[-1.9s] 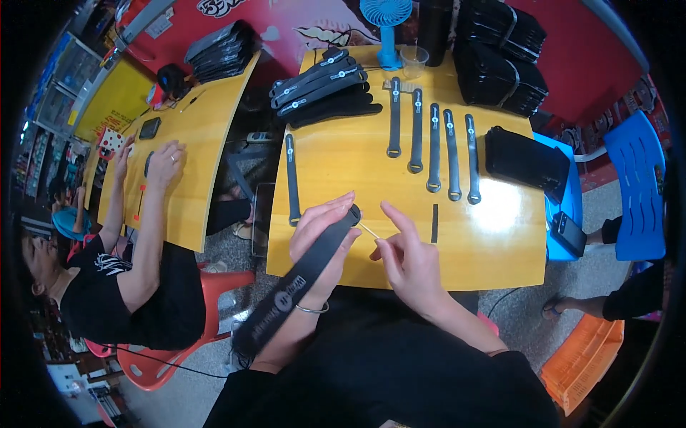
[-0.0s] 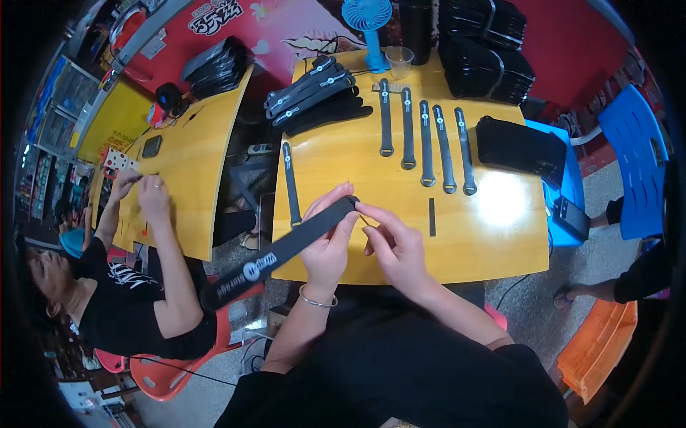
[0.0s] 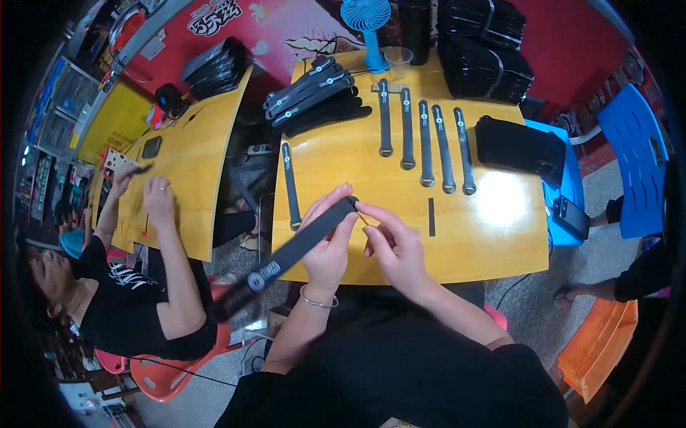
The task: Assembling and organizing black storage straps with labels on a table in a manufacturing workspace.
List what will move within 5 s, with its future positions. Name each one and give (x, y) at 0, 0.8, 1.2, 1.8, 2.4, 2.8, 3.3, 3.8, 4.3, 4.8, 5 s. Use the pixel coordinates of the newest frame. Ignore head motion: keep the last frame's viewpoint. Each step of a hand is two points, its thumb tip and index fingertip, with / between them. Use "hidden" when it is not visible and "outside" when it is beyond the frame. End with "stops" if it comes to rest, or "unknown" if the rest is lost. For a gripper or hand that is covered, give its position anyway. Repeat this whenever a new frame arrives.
bunch of black labeled straps: (285, 257) (276, 198) (295, 154) (297, 167) (305, 164) (345, 158) (357, 150) (408, 207) (375, 191) (331, 216) (272, 189)
black labeled strap: hidden hidden hidden hidden hidden hidden hidden (408, 208) (376, 191) (541, 99) (452, 85)
thin wooden pick: (367, 223) (366, 214) hidden hidden hidden hidden hidden hidden hidden (506, 150) hidden
left hand: (356, 210)/(346, 186) (362, 205)/(340, 186) (362, 212)/(357, 199) (366, 210)/(367, 198) (365, 224)/(370, 211) (378, 222)/(374, 222) (375, 221)/(385, 230) (384, 259)/(379, 264) (364, 230)/(375, 215) (312, 256)/(317, 264) (284, 225)/(295, 227)
right hand: (372, 230)/(361, 204) (370, 215)/(364, 192) (369, 221)/(363, 202) (386, 209)/(376, 199) (378, 226)/(375, 215) (383, 220)/(383, 219) (375, 230)/(375, 218) (419, 197)/(415, 200) (381, 246)/(368, 224) (552, 88)/(540, 78) (456, 90)/(455, 83)

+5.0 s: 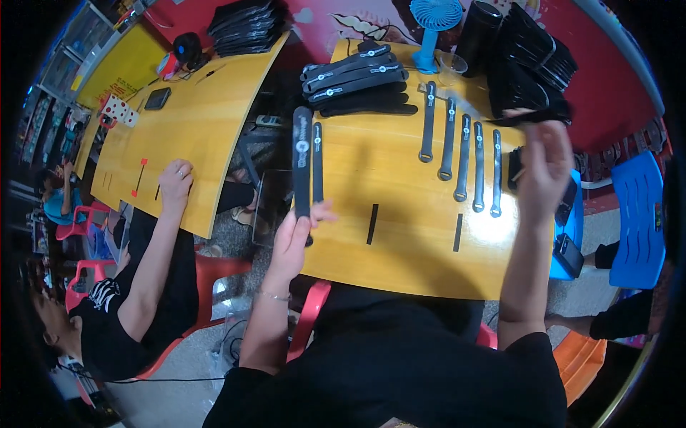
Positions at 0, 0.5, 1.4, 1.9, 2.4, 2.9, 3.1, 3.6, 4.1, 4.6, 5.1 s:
bunch of black labeled straps: (302, 171) (318, 162) (285, 172) (336, 191) (325, 209) (325, 247) (324, 233) (361, 149) (405, 135) (386, 146) (406, 159)
black labeled strap: (525, 118) (406, 143) (364, 163) stops
thin wooden pick: hidden hidden hidden hidden (416, 248) (419, 240) (420, 238) (420, 234) (427, 236) (433, 237) (438, 239)
left hand: (311, 214)/(321, 218) (312, 200)/(316, 198) (296, 205)/(330, 193) (373, 218)/(377, 198) (401, 235)/(387, 209) (409, 235)/(394, 208) (419, 235)/(406, 203) (416, 225)/(408, 215) (420, 222)/(413, 212) (414, 220)/(409, 227) (412, 230)/(408, 245)
right hand: (532, 126)/(533, 120) (416, 140)/(408, 129) (399, 192)/(385, 184) (432, 258)/(435, 224) (421, 255)/(426, 229) (430, 246)/(427, 226) (431, 243)/(428, 225) (429, 234)/(426, 220) (434, 229)/(429, 218) (432, 234)/(429, 222) (416, 248)/(426, 239)

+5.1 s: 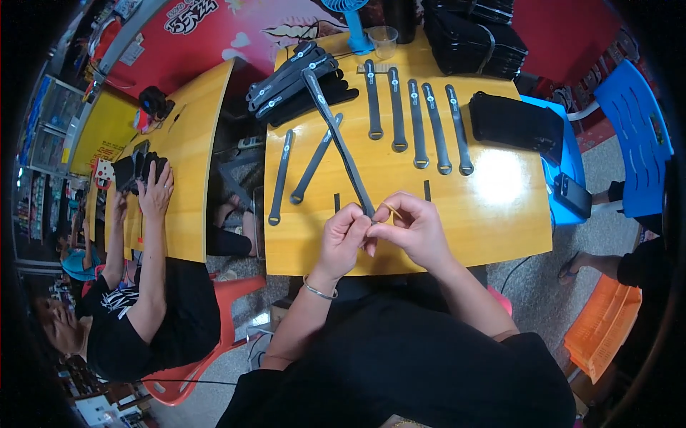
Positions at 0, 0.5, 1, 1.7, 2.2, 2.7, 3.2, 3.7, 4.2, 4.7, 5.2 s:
bunch of black labeled straps: (340, 144) (332, 143) (346, 143) (365, 167) (364, 170) (373, 206) (390, 197) (403, 238) (351, 214) (350, 191) (334, 195)
black labeled strap: hidden hidden hidden hidden hidden (371, 208) (389, 216) (464, 198) (589, 173) (516, 193) (516, 192)
left hand: (366, 211)/(366, 227) (362, 210)/(365, 225) (375, 213)/(375, 230) (400, 241)/(392, 252) (408, 248)/(403, 256) (401, 245)/(406, 232) (393, 243)/(407, 233) (385, 262)/(398, 271) (345, 234)/(382, 254) (353, 215)/(388, 203) (354, 211)/(372, 191)
right hand: (374, 228)/(383, 217) (377, 219)/(383, 215) (386, 219)/(390, 216) (402, 243)/(414, 223) (419, 227)/(418, 223) (412, 257)/(406, 245) (408, 254)/(395, 241) (505, 166)/(489, 162) (627, 176)/(622, 162) (509, 216)/(513, 199) (471, 202)/(468, 180)

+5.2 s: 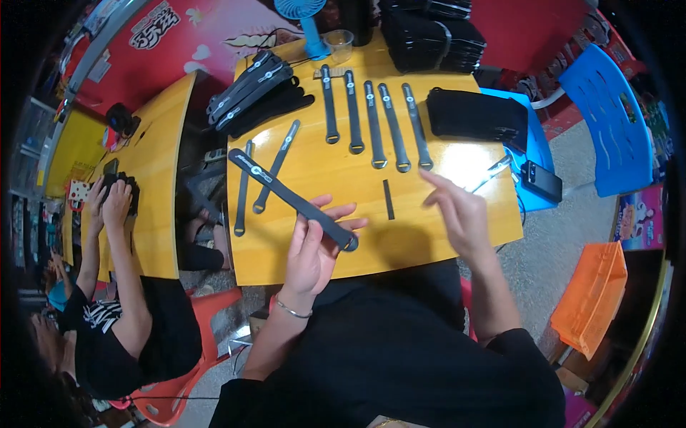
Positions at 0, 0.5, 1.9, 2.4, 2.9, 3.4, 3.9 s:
bunch of black labeled straps: (294, 200) (256, 206) (258, 212) (263, 178) (259, 181) (260, 193) (278, 238)
thin wooden pick: hidden (348, 235) (349, 225) (346, 220) (345, 216) (348, 218) (351, 221)
left hand: (314, 215)/(331, 193) (315, 215)/(306, 191) (340, 216)/(319, 202) (339, 213)/(336, 211) (339, 212)/(336, 198) (334, 209)/(336, 205) (334, 214)/(339, 216)
right hand: (433, 197)/(428, 175) (361, 238)/(346, 208) (362, 226)/(347, 212) (359, 220)/(344, 208) (357, 221)/(345, 211) (357, 224)/(345, 213) (356, 221)/(357, 218)

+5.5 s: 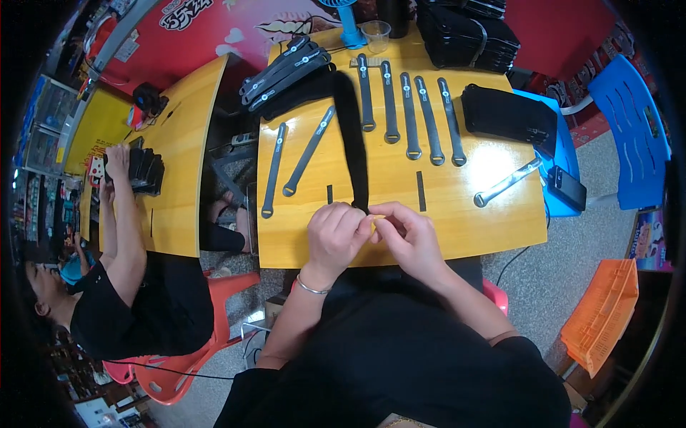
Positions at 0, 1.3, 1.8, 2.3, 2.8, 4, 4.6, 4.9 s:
bunch of black labeled straps: (354, 148) (350, 141) (308, 162) (314, 171) (353, 141) (356, 158) (341, 153) (333, 153)
thin wooden pick: (378, 217) (378, 214) (374, 211) (371, 209) (377, 215) (404, 215) (406, 233) (398, 227)
left hand: (374, 216)/(362, 214) (367, 207)/(363, 201) (368, 204)/(364, 198) (362, 203)/(357, 198) (368, 205)/(360, 202) (378, 222)/(374, 226) (381, 214)/(381, 219) (383, 215)/(379, 221)
right hand: (382, 218)/(372, 210) (385, 215)/(376, 198) (381, 216)/(374, 195) (381, 213)/(370, 195) (384, 213)/(370, 200) (377, 227)/(383, 220) (386, 218)/(390, 214) (391, 210)/(389, 215)

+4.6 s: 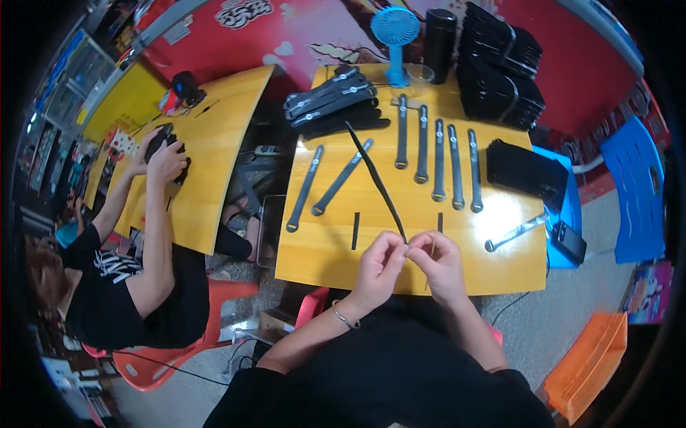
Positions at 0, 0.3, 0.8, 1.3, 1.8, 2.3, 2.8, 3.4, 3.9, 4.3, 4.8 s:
bunch of black labeled straps: (378, 184) (370, 183) (366, 196) (386, 208) (394, 228) (408, 262) (387, 223) (396, 221) (418, 230) (436, 256) (425, 226)
black labeled strap: hidden hidden hidden hidden (394, 228) (408, 262) (387, 223) (396, 221) (417, 233) (481, 239) (499, 155)
thin wooden pick: (430, 262) (421, 258) (433, 255) (448, 251) hidden hidden hidden (511, 191) (535, 211) stops
left hand: (405, 245)/(404, 248) (407, 245)/(402, 251) (405, 247)/(391, 253) (396, 249)/(391, 260) (389, 261)/(392, 271) (389, 273)/(380, 275) (386, 256)/(399, 248) (393, 246)/(408, 243) (413, 261)/(425, 242) (419, 283)/(431, 279) (403, 261)/(411, 265)
right hand: (410, 248)/(413, 245) (415, 242)/(411, 246) (411, 241)/(412, 242) (411, 250)/(421, 237) (398, 274)/(397, 252) (434, 245)/(430, 235) (430, 268)/(425, 259) (506, 199)/(507, 190) (414, 275)/(405, 253) (509, 218)/(485, 223) (556, 124)/(535, 119)

